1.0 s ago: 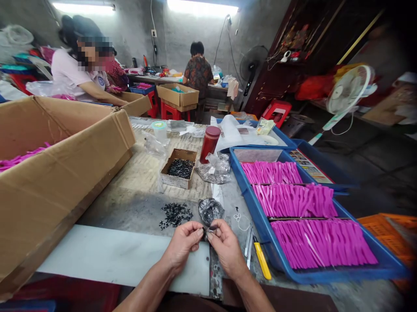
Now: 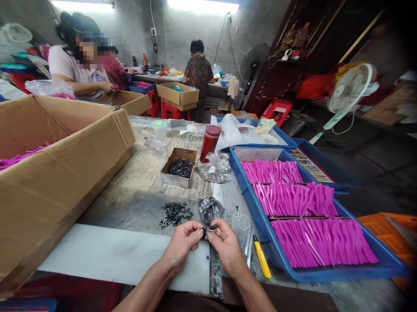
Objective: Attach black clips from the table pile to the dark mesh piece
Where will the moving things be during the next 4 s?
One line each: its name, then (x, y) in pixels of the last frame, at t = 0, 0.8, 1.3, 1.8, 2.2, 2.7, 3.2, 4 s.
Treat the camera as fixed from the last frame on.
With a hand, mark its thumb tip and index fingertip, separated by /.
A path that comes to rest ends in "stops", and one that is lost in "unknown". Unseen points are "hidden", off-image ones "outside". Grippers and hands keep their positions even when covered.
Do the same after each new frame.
small black clip: (205, 228) (205, 229) (191, 205) (187, 185) hidden hidden hidden hidden
small dark metal piece: (210, 231) (209, 228) (213, 225) (218, 227) (219, 227) hidden hidden hidden
left hand: (205, 230)/(203, 233) (206, 232)/(204, 236) (193, 206)/(192, 210) (184, 187)/(188, 187) (195, 224)/(197, 226) (194, 224)/(196, 229) (198, 231)/(195, 232) (201, 231)/(197, 233)
right hand: (207, 232)/(211, 229) (206, 232)/(211, 228) (210, 228)/(211, 221) (215, 229)/(215, 226) (217, 230)/(216, 226) (215, 216)/(210, 215) (212, 215)/(208, 216) (215, 213)/(211, 214)

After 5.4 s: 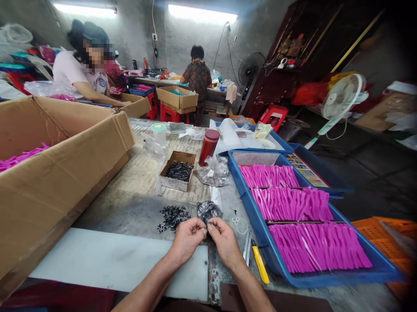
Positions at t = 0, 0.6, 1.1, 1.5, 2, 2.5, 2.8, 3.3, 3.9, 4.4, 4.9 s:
small black clip: (207, 228) (207, 227) (208, 229) (207, 229) (207, 229) (206, 228) (206, 229) (206, 231) (206, 232) (190, 195) (188, 182)
left hand: (207, 230)/(205, 233) (207, 228)/(203, 229) (208, 231)/(205, 231) (203, 232)/(206, 236) (207, 233)/(204, 235) (207, 231)/(203, 235) (208, 231)/(204, 236) (207, 236)/(204, 240) (205, 236)/(204, 241) (190, 198)/(188, 201) (185, 183)/(188, 183)
right hand: (208, 225)/(207, 227) (211, 225)/(211, 229) (211, 228)/(210, 231) (210, 229)/(209, 231) (212, 228)/(210, 225) (209, 233)/(208, 228) (209, 234)/(209, 229) (208, 236)/(209, 231) (207, 234)/(209, 226) (211, 231)/(210, 224) (214, 233)/(212, 229)

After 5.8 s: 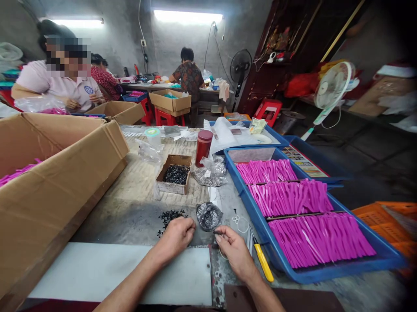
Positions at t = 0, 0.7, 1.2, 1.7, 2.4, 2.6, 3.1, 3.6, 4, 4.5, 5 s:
small black clip: hidden (198, 234) (197, 236) (200, 235) (204, 235) (205, 237) (207, 238) (207, 238) (207, 240) stops
small dark metal piece: (218, 233) hidden hidden hidden (209, 238) (209, 240) (210, 241) (210, 243) (210, 246) stops
left hand: (191, 230)/(194, 236) (194, 240)/(200, 239) (194, 239)/(198, 241) (197, 239)/(200, 241) (203, 237)/(202, 242) (204, 238)/(205, 243) (205, 240)/(206, 244) (204, 240)/(206, 248) (203, 242)/(206, 250) stops
right hand: (216, 236)/(213, 233) (208, 219)/(205, 220) (212, 221)/(208, 224) (214, 223)/(208, 221) (209, 231)/(210, 235) (208, 232)/(209, 237) (210, 233)/(209, 239) (210, 234)/(210, 242) (210, 236)/(211, 243) (211, 238)/(212, 246) (211, 239)/(211, 247)

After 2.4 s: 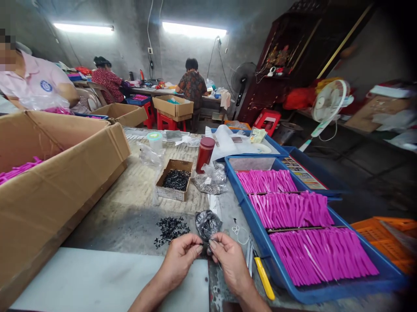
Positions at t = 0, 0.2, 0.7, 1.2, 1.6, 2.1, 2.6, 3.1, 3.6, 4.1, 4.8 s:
small black clip: (204, 245) (205, 247) (207, 248) (206, 249) (207, 251) (209, 253) (208, 254) (209, 254) (206, 250) (174, 178) hidden
small dark metal piece: (209, 249) (209, 251) (210, 252) (210, 254) (210, 258) (211, 260) (211, 260) (212, 260) (209, 255) (213, 250) (217, 251)
left hand: (203, 247)/(202, 253) (204, 249)/(204, 254) (205, 251)/(206, 255) (203, 251)/(206, 259) (202, 253)/(206, 262) (204, 255)/(208, 264) (204, 254)/(208, 262) (205, 256)/(210, 263) (200, 250)/(203, 258) (174, 180)/(176, 181) (189, 236)/(190, 241)
right hand: (209, 241)/(210, 245) (208, 242)/(209, 247) (210, 243)/(209, 250) (210, 245)/(209, 253) (210, 246)/(211, 254) (212, 249)/(212, 257) (211, 250)/(210, 259) (211, 249)/(211, 258) (209, 247)/(208, 254) (214, 247)/(212, 250) (218, 248)/(215, 250)

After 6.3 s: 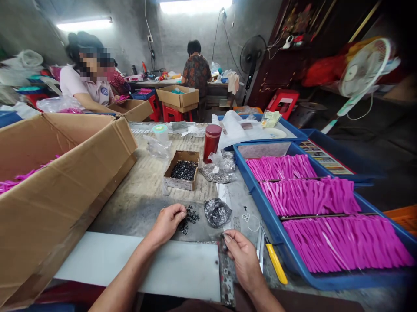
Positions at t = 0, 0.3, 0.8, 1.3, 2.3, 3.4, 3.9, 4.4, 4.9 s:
small black clip: hidden hidden hidden hidden (202, 235) (206, 240) (207, 240) (204, 235) (211, 236)
small dark metal piece: (225, 238) (224, 238) (223, 238) (223, 239) (206, 237) (214, 238) stops
left hand: (185, 214)/(184, 219) (182, 224)/(186, 228) (185, 234)/(186, 239) (188, 236)/(186, 241) (196, 236)/(204, 229) (202, 239)/(202, 250) (200, 239)/(202, 249) (200, 235)/(203, 244) (207, 236)/(209, 241)
right hand: (225, 236)/(222, 239) (224, 235)/(223, 240) (223, 236)/(221, 239) (223, 236)/(220, 240) (206, 238)/(204, 242) (214, 238)/(213, 242) stops

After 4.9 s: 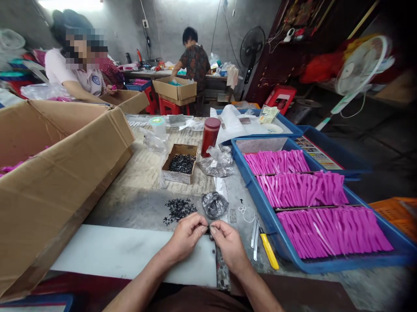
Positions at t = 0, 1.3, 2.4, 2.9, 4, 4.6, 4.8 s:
small black clip: (208, 227) (204, 222) (203, 219) (208, 216) (209, 220) stops
left hand: (204, 227)/(207, 232) (201, 222)/(202, 227) (201, 219)/(200, 224) (207, 214)/(208, 218) (206, 218)/(206, 224) (208, 221)/(207, 224) (208, 221)/(207, 224)
right hand: (211, 228)/(210, 232) (214, 209)/(212, 211) (218, 214)/(215, 218) (213, 222)/(210, 229) stops

